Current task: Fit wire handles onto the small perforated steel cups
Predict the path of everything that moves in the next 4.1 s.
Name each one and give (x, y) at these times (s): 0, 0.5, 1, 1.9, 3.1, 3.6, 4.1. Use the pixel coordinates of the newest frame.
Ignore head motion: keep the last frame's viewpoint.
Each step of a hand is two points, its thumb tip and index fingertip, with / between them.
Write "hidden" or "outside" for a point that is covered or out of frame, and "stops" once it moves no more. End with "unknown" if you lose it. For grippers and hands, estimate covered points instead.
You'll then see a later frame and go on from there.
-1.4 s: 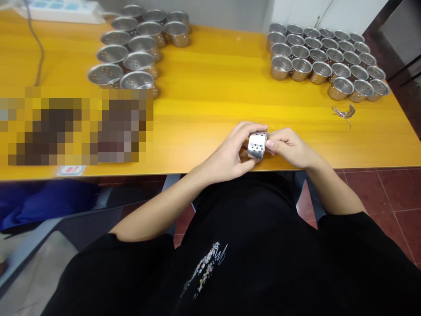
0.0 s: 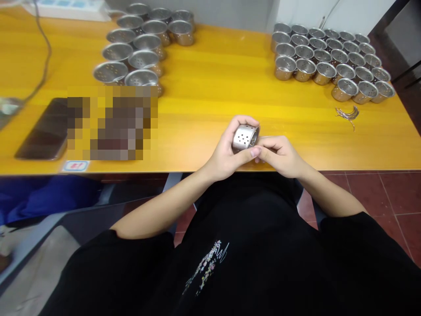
left hand: (259, 159)/(256, 128) (258, 157)/(253, 131) (258, 158)/(251, 130) (259, 160)/(254, 134) (258, 158)/(255, 132) (258, 150)/(247, 128) (252, 143)/(249, 122)
right hand: (249, 155)/(256, 165) (248, 159)/(251, 168) (248, 158)/(253, 168) (249, 157)/(260, 168) (248, 154)/(262, 165) (248, 151)/(259, 163) (265, 147)/(265, 160)

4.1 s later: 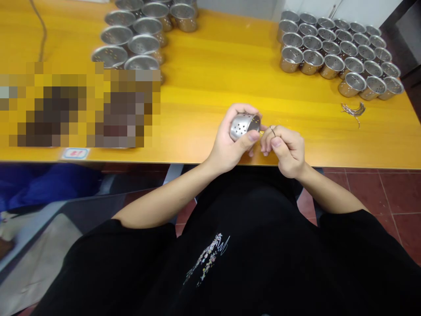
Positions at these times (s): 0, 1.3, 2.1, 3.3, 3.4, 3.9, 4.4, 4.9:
small perforated steel cup: (245, 127) (247, 133) (248, 133) (250, 135) (250, 135) (248, 129) stops
curved wire handle: (272, 132) (265, 134) (265, 138) hidden hidden hidden hidden hidden
left hand: (256, 135)/(253, 114) (232, 126)/(252, 117) (238, 127)/(258, 120) (265, 162)/(262, 126) (264, 160)/(262, 124) (260, 151)/(259, 119) (262, 154)/(258, 118) (264, 160)/(255, 119)
right hand: (270, 139)/(268, 154) (267, 129)/(276, 154) (265, 138)/(273, 157) (254, 147)/(271, 161) (253, 147)/(272, 160) (252, 152)/(266, 160) stops

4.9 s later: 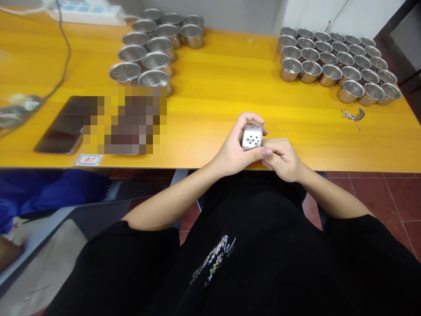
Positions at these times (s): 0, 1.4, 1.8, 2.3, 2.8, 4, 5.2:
left hand: (267, 164)/(258, 125) (258, 146)/(256, 119) (266, 162)/(258, 128) (264, 160)/(256, 129) (266, 154)/(254, 128) (266, 153)/(258, 125) (258, 143)/(257, 118)
right hand: (258, 156)/(270, 166) (258, 149)/(268, 164) (256, 150)/(272, 163) (253, 156)/(271, 163) (252, 154)/(266, 162) (258, 148)/(264, 157) (261, 145)/(248, 149)

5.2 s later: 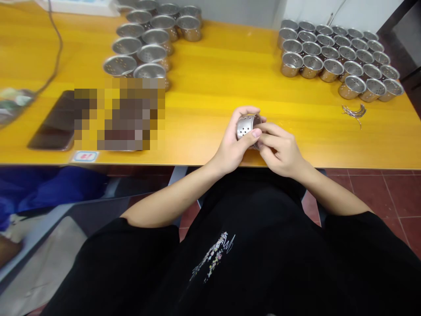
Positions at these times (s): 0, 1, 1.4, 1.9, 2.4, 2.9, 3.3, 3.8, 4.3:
small perforated steel cup: (249, 129) (252, 131) (249, 130) (253, 133) (251, 131) (255, 136) (251, 131) stops
left hand: (257, 140)/(257, 114) (261, 141)/(261, 118) (255, 133)/(255, 114) (261, 140)/(263, 117) (255, 136)/(259, 114) (254, 136)/(262, 116) (253, 134)/(258, 114) (252, 128)/(256, 111) (253, 128)/(255, 111)
right hand: (261, 142)/(247, 146) (261, 136)/(252, 141) (259, 147)/(263, 148) (260, 132)/(258, 133) (261, 140)/(248, 138) (269, 131)/(264, 128) (262, 141)/(248, 138) (252, 149)/(244, 126) (252, 146)/(244, 139)

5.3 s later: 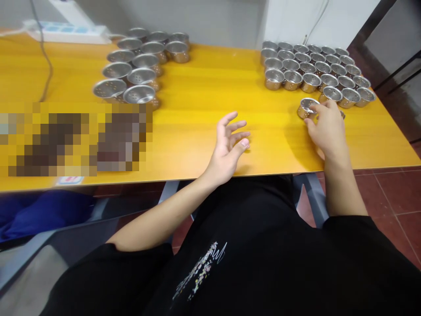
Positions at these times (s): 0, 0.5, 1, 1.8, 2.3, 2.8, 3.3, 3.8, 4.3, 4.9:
small perforated steel cup: (307, 109) (311, 97) stops
small perforated steel cup: (178, 52) (178, 52) (178, 52) (178, 52) (188, 50) (217, 92) (243, 129) (244, 133) stops
bunch of wire handles: (342, 115) (342, 115) (342, 115) (342, 115) (342, 115) (342, 115) (342, 115) (342, 115) (342, 115) (330, 118)
left hand: (247, 143)/(235, 116) (251, 146)/(244, 125) (260, 154)/(261, 149) (204, 53)/(188, 32) (249, 49)/(232, 38) unknown
right hand: (306, 118)/(305, 111) (307, 116)/(308, 115) (300, 121)/(300, 124) (299, 123)/(297, 126) (294, 125)/(290, 126) (305, 120)/(298, 121) (361, 98)/(351, 93) (350, 116)/(358, 115) (339, 127)/(342, 120) (331, 125)/(333, 119)

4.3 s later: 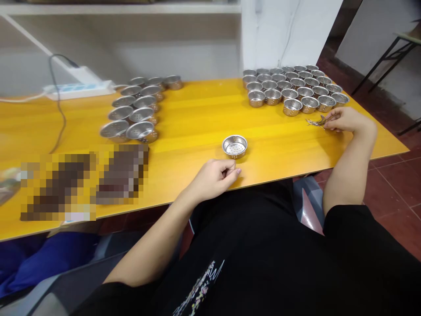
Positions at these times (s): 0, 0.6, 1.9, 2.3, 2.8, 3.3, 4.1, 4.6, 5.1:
bunch of wire handles: (318, 122) (312, 121) (314, 123) (313, 121) (313, 135) (314, 130) stops
curved wire handle: hidden hidden hidden hidden (293, 121) (316, 116) (324, 115) stops
right hand: (325, 128)/(325, 121) (317, 127)/(316, 122) (320, 123)/(322, 126) (316, 117)/(315, 118) (296, 121)/(294, 123) (324, 116)/(322, 119) (331, 116)/(328, 116) stops

